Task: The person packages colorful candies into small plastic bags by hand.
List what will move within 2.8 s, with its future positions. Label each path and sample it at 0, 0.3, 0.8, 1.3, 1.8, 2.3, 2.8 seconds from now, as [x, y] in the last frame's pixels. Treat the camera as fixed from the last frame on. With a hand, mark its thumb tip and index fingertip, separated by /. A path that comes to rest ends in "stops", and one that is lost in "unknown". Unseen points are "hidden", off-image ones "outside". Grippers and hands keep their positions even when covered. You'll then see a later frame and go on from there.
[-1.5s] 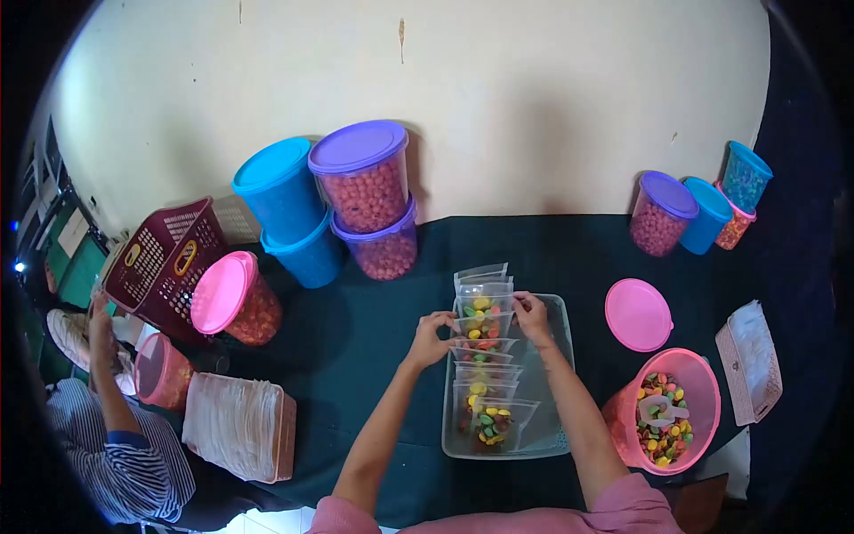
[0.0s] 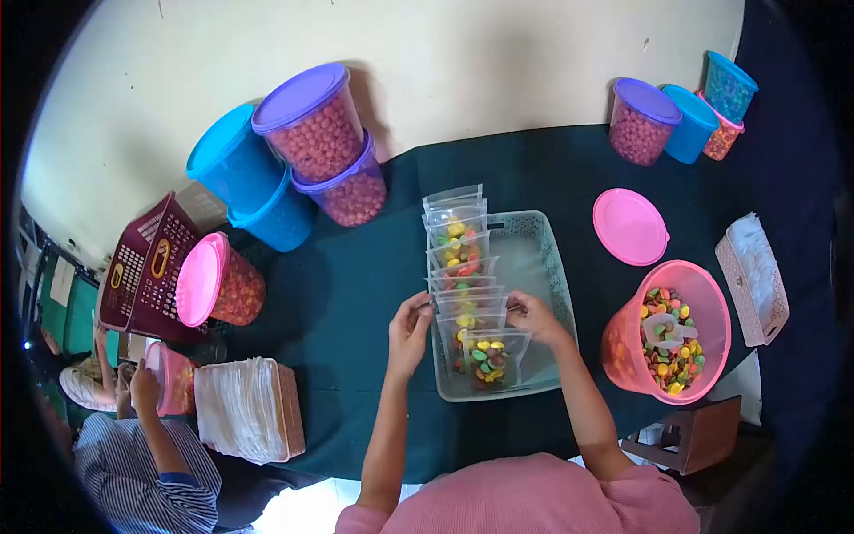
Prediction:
left hand: [428, 310]/[428, 294] [428, 330]/[433, 315] [445, 354]/[436, 336] [447, 347]/[437, 329] [431, 350]/[429, 329] [418, 329]/[418, 308] [421, 306]/[428, 284]
right hand: [503, 317]/[499, 304] [523, 318]/[512, 315] [512, 380]/[520, 363] [501, 372]/[513, 365] [492, 372]/[503, 368] [528, 341]/[516, 328] [507, 282]/[476, 287]

